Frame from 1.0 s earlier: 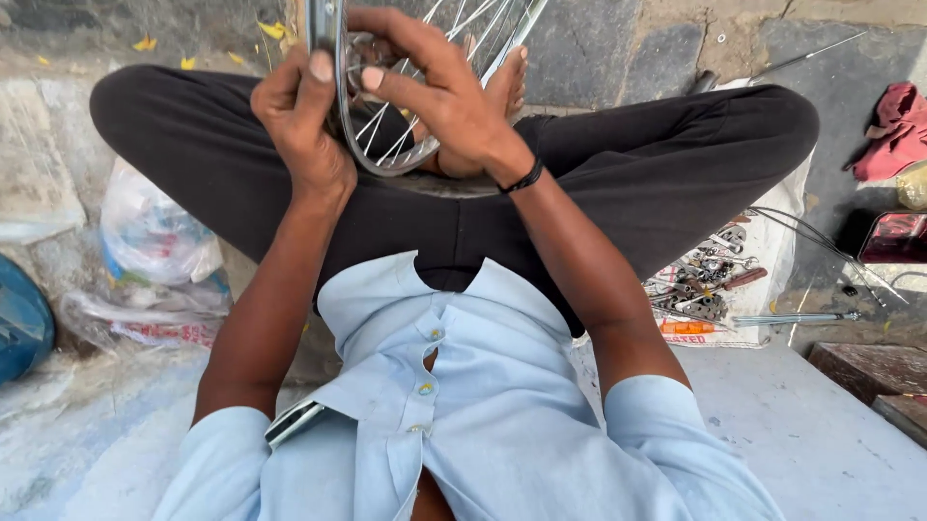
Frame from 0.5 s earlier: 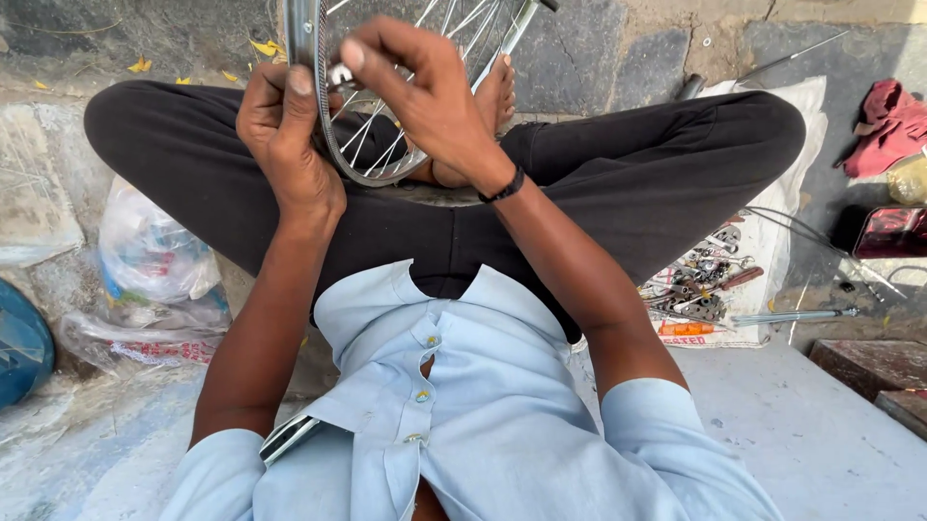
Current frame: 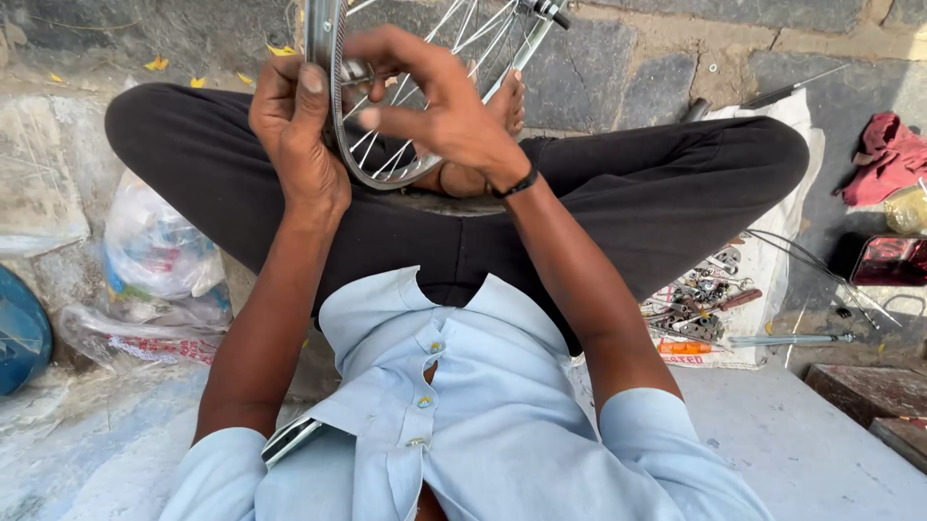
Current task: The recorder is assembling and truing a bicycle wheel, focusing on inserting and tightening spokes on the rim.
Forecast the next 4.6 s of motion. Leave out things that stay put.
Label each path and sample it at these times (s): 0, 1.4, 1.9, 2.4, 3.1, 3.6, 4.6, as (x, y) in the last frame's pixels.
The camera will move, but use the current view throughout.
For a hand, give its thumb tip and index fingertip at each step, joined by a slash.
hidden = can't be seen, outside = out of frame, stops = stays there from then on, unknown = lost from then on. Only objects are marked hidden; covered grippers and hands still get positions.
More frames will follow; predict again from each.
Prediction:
spoked metal bicycle wheel: (406, 61) (411, 39) (416, 39) (403, 40) (413, 42) (407, 44) (413, 58)
small round metal spoke wrench: (355, 72) (338, 12) (337, 12) (327, 12) outside (351, 19) (375, 58)
left hand: (314, 74)/(323, 67) outside/(295, 16) outside/(302, 12) outside/(294, 7) (291, 2)/(311, 21) outside (324, 48)/(335, 43)
right hand: (361, 124)/(339, 55) (376, 28)/(347, 9) (354, 15)/outside (352, 39)/(349, 20) (331, 25)/outside (348, 15)/outside (393, 54)/(390, 18)

